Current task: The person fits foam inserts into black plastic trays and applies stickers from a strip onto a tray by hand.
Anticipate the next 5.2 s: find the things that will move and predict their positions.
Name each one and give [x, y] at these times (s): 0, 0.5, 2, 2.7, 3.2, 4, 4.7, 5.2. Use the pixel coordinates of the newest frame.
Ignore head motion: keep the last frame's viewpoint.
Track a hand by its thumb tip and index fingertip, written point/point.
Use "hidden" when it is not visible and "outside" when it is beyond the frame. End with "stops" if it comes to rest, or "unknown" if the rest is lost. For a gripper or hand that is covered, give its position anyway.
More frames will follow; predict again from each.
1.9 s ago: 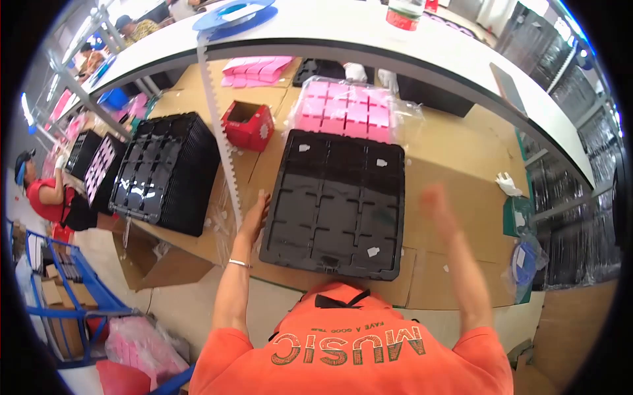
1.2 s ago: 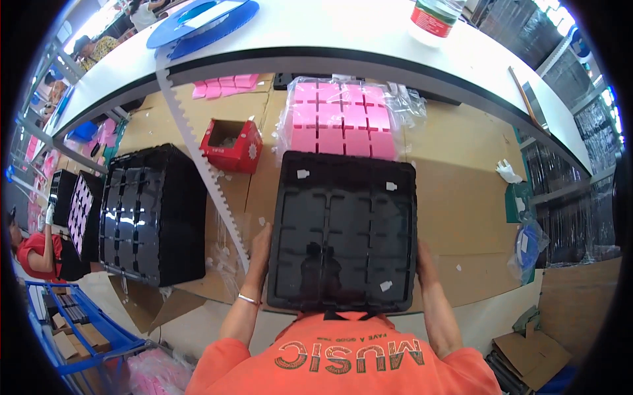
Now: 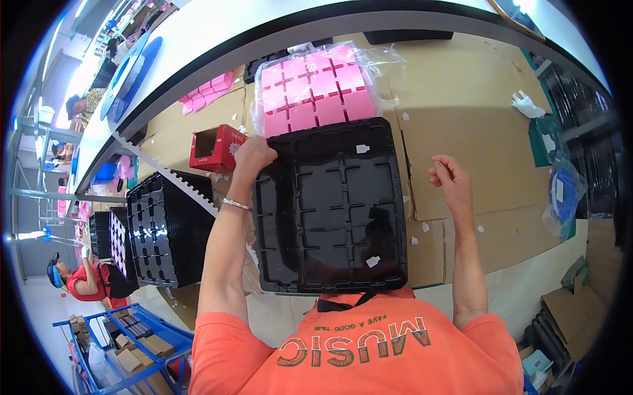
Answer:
small white sticker: [262, 159] [249, 160] hidden hidden hidden hidden hidden hidden
small white sticker: [363, 149] [363, 149] hidden hidden hidden hidden hidden [346, 148]
left hand: [265, 152]/[261, 152] [246, 162]/[243, 167] [387, 138]/[387, 137] [369, 137]/[366, 136] [365, 140]/[362, 145] [364, 138]/[360, 144] [355, 140]/[353, 142] [338, 138]/[337, 145]
right hand: [437, 162]/[433, 159] [442, 168]/[437, 164] [455, 173]/[451, 168] [443, 182]/[438, 178] [438, 186]/[433, 183] [440, 191]/[435, 187] [440, 197]/[434, 193] [446, 203]/[442, 199]

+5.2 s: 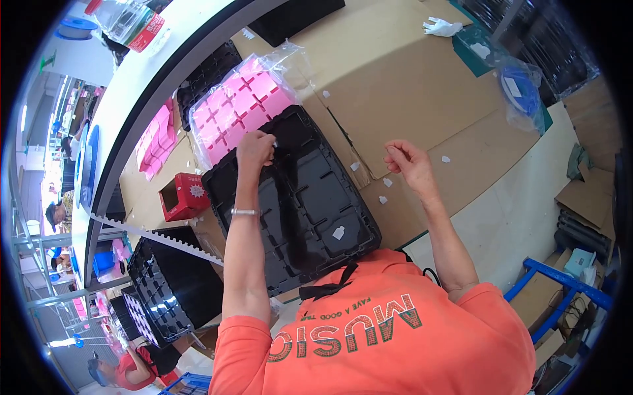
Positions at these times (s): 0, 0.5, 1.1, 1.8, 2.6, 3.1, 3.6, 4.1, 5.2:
pink foam insert sheet: [236, 108] [236, 108] [236, 108] [236, 108] [236, 108] [236, 108] [236, 108] [250, 117] [237, 114]
small white sticker: [338, 233] [342, 227] [341, 227] [340, 227] [222, 213] [177, 207] hidden hidden hidden
left hand: [268, 139]/[271, 147] [341, 232]/[336, 230] [347, 226]/[344, 226] [341, 229]/[337, 221] [334, 237]/[338, 230] [178, 208]/[176, 208] [193, 167]/[191, 165] [231, 164]/[224, 169] [210, 152]/[205, 141]
right hand: [391, 148]/[386, 147] [385, 150]/[380, 150] [386, 148]/[381, 146] [383, 147]/[379, 148] [385, 150]/[380, 150] [389, 148]/[386, 148] [322, 91]/[318, 88] [298, 102]/[305, 98] [275, 59]/[274, 53]

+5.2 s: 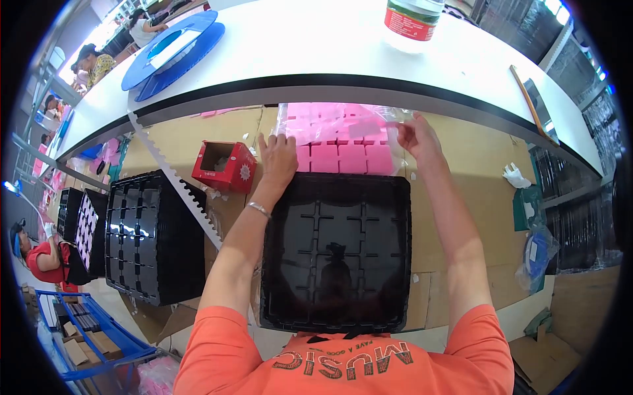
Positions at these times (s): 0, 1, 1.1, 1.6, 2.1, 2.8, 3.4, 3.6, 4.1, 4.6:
pink foam insert sheet: [338, 136] [348, 249] [345, 250] [341, 255] [340, 256] [340, 259] [321, 258] [332, 260] [323, 250] [333, 249]
left hand: [289, 149]/[293, 135] [271, 306]/[274, 305] [269, 308]/[272, 306] [266, 313]/[271, 311] [259, 311]/[266, 308] [258, 314]/[264, 311] [299, 210]/[285, 176] [303, 213]/[296, 195] [281, 189]/[276, 187] [267, 223]/[246, 198]
right hand: [406, 121]/[405, 114] [396, 292]/[393, 286] [396, 294]/[392, 287] [400, 303]/[396, 293] [398, 301]/[396, 289] [393, 308]/[390, 297] [340, 232]/[370, 189] [378, 218]/[399, 191] [381, 231]/[420, 199] [391, 254]/[417, 225]

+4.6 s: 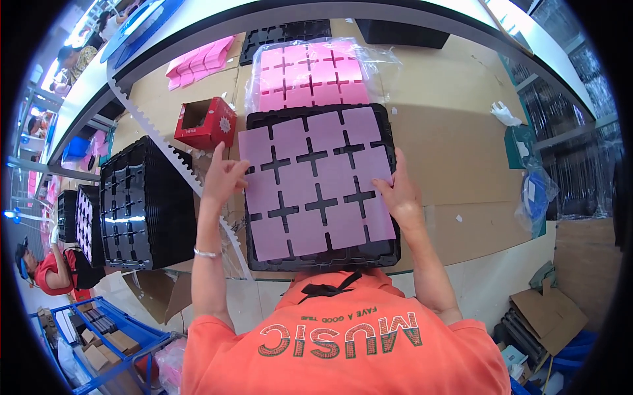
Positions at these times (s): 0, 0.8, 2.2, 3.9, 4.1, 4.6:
left hand: [248, 164]/[226, 146] [259, 249]/[243, 234] [242, 169]/[236, 164] [254, 136]/[246, 129] [253, 135]/[243, 127] [249, 136]/[238, 129]
right hand: [378, 184]/[401, 153] [387, 227]/[400, 193] [397, 173]/[401, 163] [384, 130]/[388, 129] [387, 125]/[392, 125] [393, 129]/[396, 126]

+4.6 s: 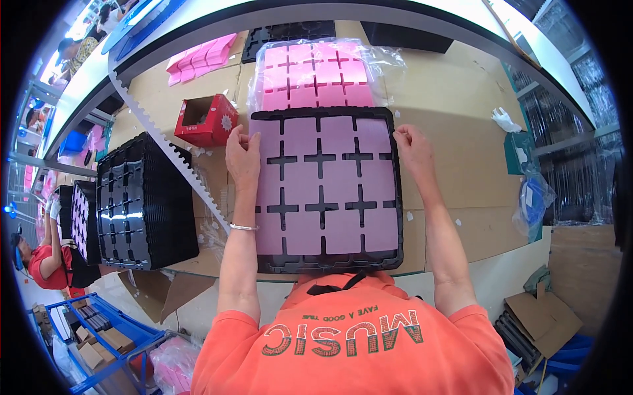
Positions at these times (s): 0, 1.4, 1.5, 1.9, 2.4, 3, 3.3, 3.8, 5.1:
pink foam insert sheet: [320, 184] [321, 183] [322, 183] [324, 184] [326, 184] [333, 186] [328, 188] [327, 192] [365, 95]
left hand: [254, 136]/[242, 128] [266, 248]/[259, 230] [286, 263]/[277, 240] [274, 255]/[258, 232] [261, 244]/[254, 245] [263, 238]/[256, 243] [259, 243]/[252, 248] [260, 253]/[253, 257] [247, 116]/[247, 104]
right hand: [399, 135]/[402, 132] [406, 237]/[405, 224] [388, 248]/[384, 235] [398, 237]/[405, 225] [397, 236]/[405, 239] [401, 240]/[411, 244] [398, 240]/[408, 246] [401, 243]/[410, 248] [458, 123]/[456, 111]

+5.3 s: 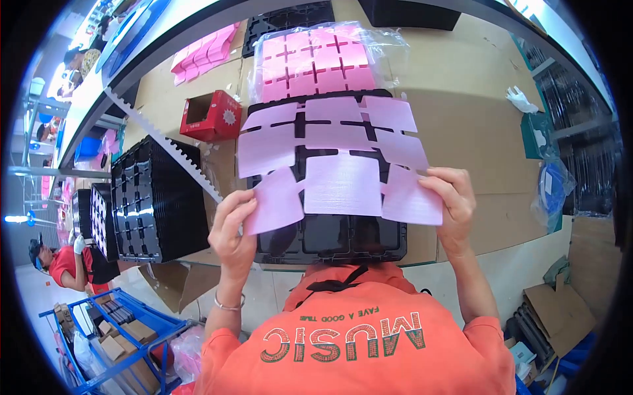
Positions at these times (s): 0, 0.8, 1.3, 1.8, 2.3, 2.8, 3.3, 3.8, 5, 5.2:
pink foam insert sheet: [336, 150] [325, 174] [327, 182] [325, 175] [324, 177] [326, 177] [323, 175] [328, 176] [328, 171] [326, 169]
left hand: [251, 208]/[251, 200] [257, 238]/[261, 232] [258, 248]/[262, 237] [262, 242]/[265, 234] [296, 261]/[280, 236] [299, 267]/[284, 242] [254, 177]/[254, 166] [277, 141]/[282, 131] [263, 146]/[266, 144] [239, 171]/[246, 167]
right hand: [432, 185]/[426, 177] [405, 219]/[395, 211] [406, 240]/[396, 232] [402, 237]/[394, 228] [389, 241]/[381, 227] [392, 255]/[384, 238] [400, 158]/[392, 150] [369, 123]/[363, 118] [389, 128]/[380, 122] [410, 149]/[405, 151]

